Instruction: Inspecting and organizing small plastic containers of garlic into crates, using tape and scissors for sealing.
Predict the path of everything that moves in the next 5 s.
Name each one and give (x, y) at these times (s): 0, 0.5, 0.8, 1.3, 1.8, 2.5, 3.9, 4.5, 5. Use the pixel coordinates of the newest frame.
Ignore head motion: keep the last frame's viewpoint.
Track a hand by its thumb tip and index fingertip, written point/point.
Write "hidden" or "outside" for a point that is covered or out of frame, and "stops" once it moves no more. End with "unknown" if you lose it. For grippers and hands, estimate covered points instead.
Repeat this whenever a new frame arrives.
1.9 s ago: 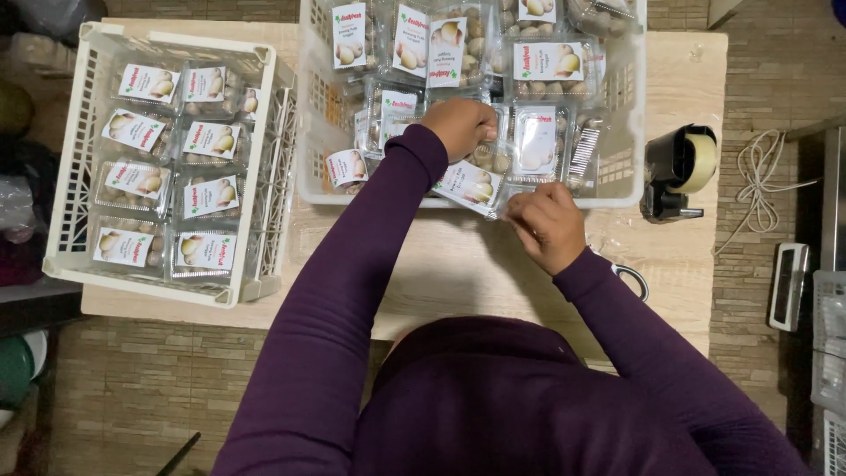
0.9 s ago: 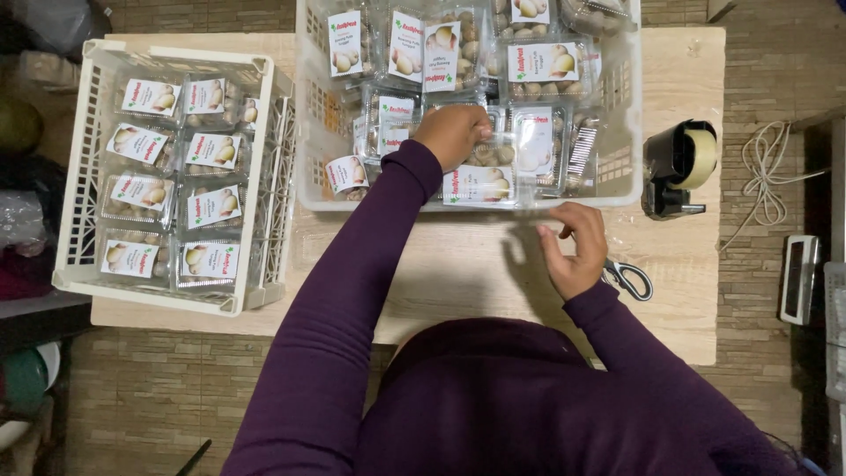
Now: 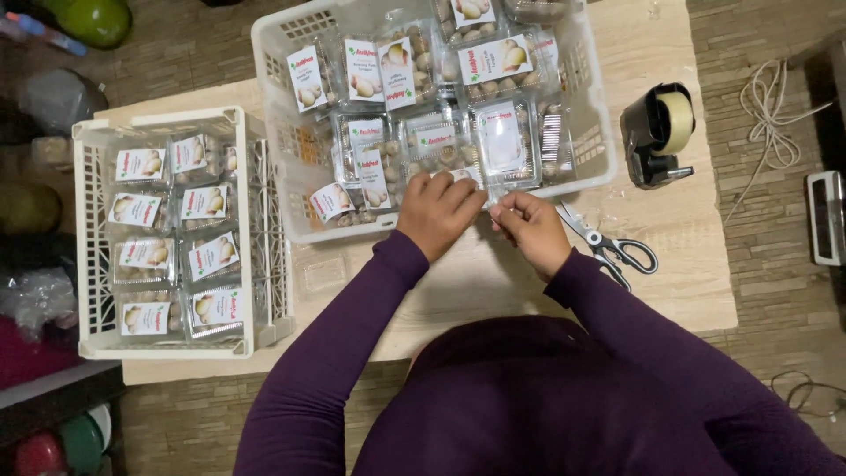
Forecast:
short clear tape strip: (489, 205) (497, 197) (520, 177) (557, 174) (512, 189) (514, 178) (534, 265) (521, 283) (605, 253)
left hand: (483, 197)/(478, 196) (481, 217)/(468, 219) (482, 224)/(470, 229) (452, 221)/(440, 224) (451, 231)/(452, 220) (482, 216)/(474, 223) (512, 283)/(493, 231) (506, 270)/(509, 265) (589, 285)/(573, 262)
right hand: (495, 209)/(492, 214) (515, 184)/(518, 181) (549, 158)/(549, 154) (590, 171)/(582, 169) (513, 200)/(516, 178) (528, 167)/(523, 168) (547, 263)/(547, 257) (531, 279)/(511, 271) (618, 247)/(609, 242)

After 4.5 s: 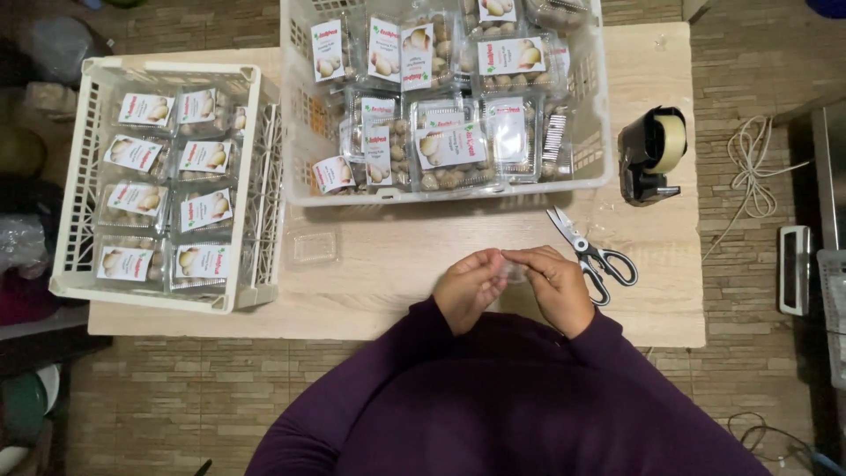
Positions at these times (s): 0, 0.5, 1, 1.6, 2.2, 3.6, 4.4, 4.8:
short clear tape strip: (513, 271) (593, 259) (597, 206) (597, 231) (664, 233) hidden hidden hidden
left hand: (500, 257)/(503, 254) (578, 280)/(563, 260) (491, 305)/(488, 300) (561, 298)/(557, 285) (583, 243)/(584, 240) (621, 217)/(591, 187) (685, 205)/(664, 186) (669, 197)/(659, 191)
right hand: (523, 267)/(505, 256) (606, 255)/(598, 249) (604, 209)/(608, 206) (606, 227)/(601, 222) (680, 232)/(665, 224) (734, 225)/(733, 206) (653, 183)/(649, 186) (680, 202)/(674, 204)

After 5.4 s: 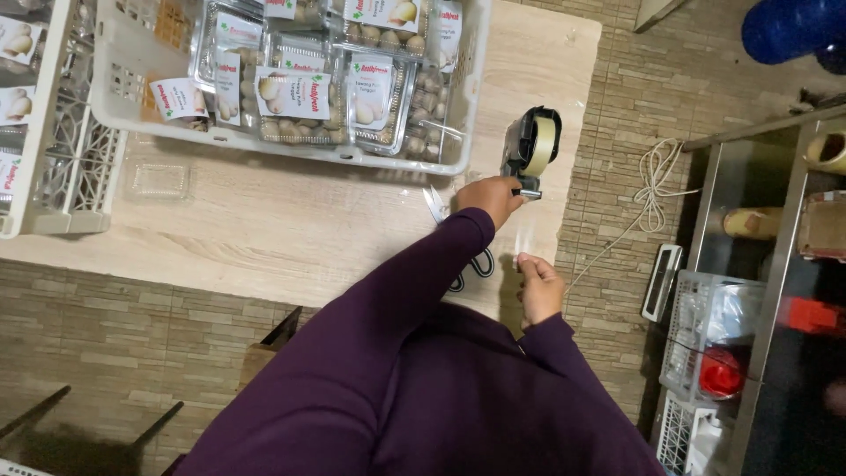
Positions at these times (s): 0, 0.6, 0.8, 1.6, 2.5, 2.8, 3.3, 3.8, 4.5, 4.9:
long clear tape strip: (521, 235) (517, 235) (523, 236) (526, 243) (521, 242) (526, 236) (525, 242) (451, 254) (401, 259) (303, 225)
left hand: (519, 197)/(518, 188) (533, 209)/(526, 210) (512, 186)/(528, 202) (523, 195)/(524, 201) (536, 209)/(530, 213) (537, 209)/(533, 212) (530, 220)/(502, 174) (374, 207)/(422, 215) (364, 252)/(367, 241) (250, 224)/(255, 224)
right hand: (523, 258)/(517, 258) (521, 257)/(516, 256) (524, 259)/(518, 260) (526, 268)/(519, 270) (525, 263)/(517, 263) (530, 255)/(524, 257) (538, 269)/(537, 261) (500, 251)/(494, 221) (430, 268)/(435, 236) (346, 227)/(353, 226)

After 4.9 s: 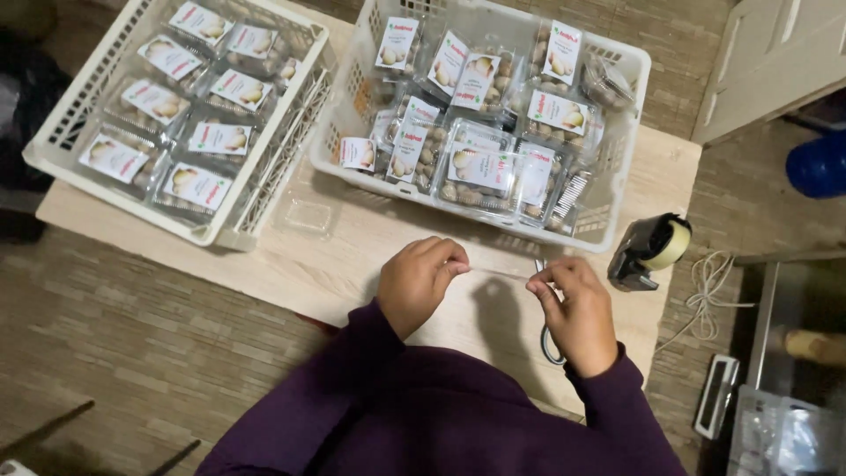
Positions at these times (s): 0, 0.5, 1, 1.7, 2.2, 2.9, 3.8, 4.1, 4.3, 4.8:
clear labeled garlic container: (478, 176) (478, 176) (495, 188) (492, 187) (492, 187) (493, 187) (499, 183) (495, 183) stops
long clear tape strip: (500, 274) (484, 244) (490, 250) (474, 260) (488, 248) (491, 235) (511, 242) (503, 238) (501, 241) (488, 235)
left hand: (464, 266)/(463, 266) (451, 227)/(417, 177) (460, 236)/(451, 199) (440, 248)/(438, 247) (450, 236)/(450, 231) (456, 224)/(444, 182) (479, 242)/(479, 185) (473, 234)/(473, 184) (475, 236)/(474, 185) (456, 221)/(450, 175)
right hand: (532, 281)/(537, 282) (511, 257)/(534, 215) (517, 257)/(526, 226) (510, 272)/(513, 270) (520, 258)/(540, 231) (527, 243)/(528, 214) (539, 224)/(529, 233) (524, 232)/(522, 234) stops

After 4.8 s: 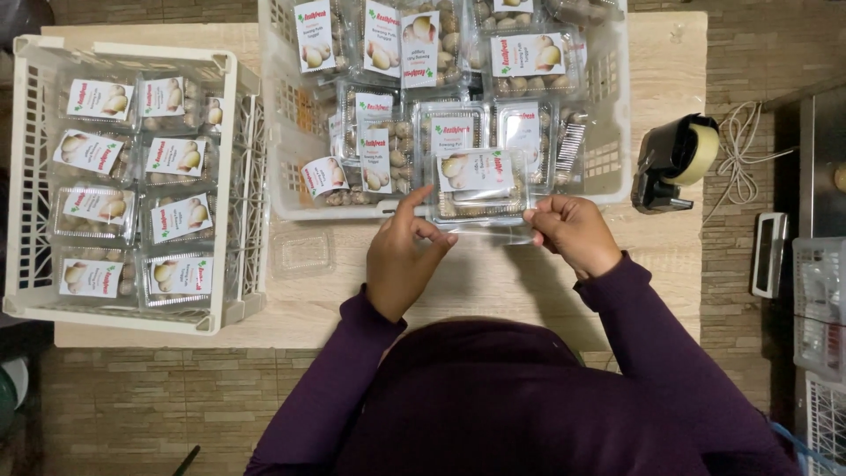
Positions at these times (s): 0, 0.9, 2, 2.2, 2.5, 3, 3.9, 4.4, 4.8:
clear labeled garlic container: (481, 184) (482, 184) (484, 182) (486, 187) (477, 189) (483, 204) (487, 187) stops
long clear tape strip: (493, 234) (495, 236) (500, 228) (503, 234) (503, 246) (501, 249) (503, 242) (508, 262) (504, 231)
left hand: (453, 238)/(429, 189) (456, 238)/(448, 200) (446, 230)/(465, 237) (449, 235)/(469, 238) (441, 236)/(458, 246) (446, 247)/(461, 258) (441, 224)/(454, 233) (459, 272)/(433, 234) (459, 239)/(427, 198)
right hand: (530, 216)/(527, 215) (532, 225)/(529, 222) (537, 200)/(532, 205) (542, 203)/(538, 212) (535, 199)/(530, 215) (526, 201)/(540, 224) (538, 206)/(540, 218) (554, 253)/(552, 218) (549, 219)/(563, 185)

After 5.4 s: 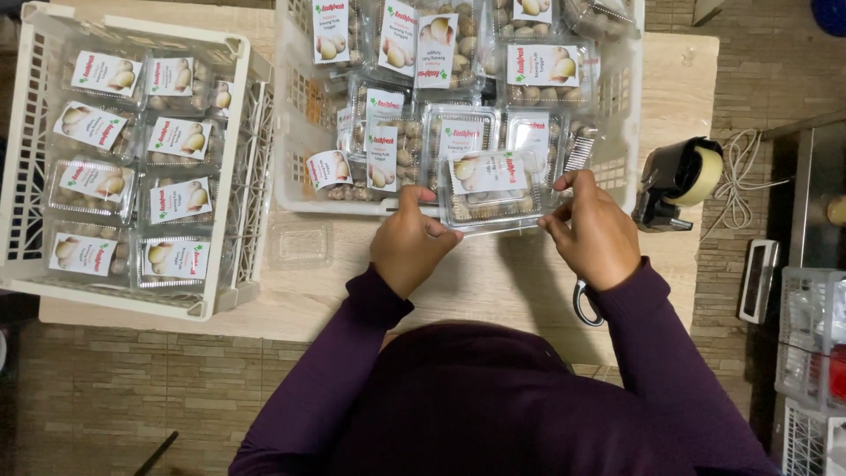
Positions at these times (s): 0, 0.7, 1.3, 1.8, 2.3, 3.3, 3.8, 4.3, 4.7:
left hand: (456, 238)/(431, 204) (455, 237)/(437, 216) (448, 230)/(444, 236) (506, 223)/(486, 167) (522, 226)/(537, 181) (498, 225)/(532, 182) (495, 215)/(536, 182) (499, 216)/(536, 183) (491, 216)/(529, 184)
right hand: (544, 226)/(560, 193) (535, 226)/(554, 191) (533, 223)/(540, 216) (531, 222)/(536, 223) (530, 220)/(529, 218) (530, 218)/(526, 217) (529, 218)/(533, 212) (526, 215)/(515, 232) (527, 218)/(525, 233)

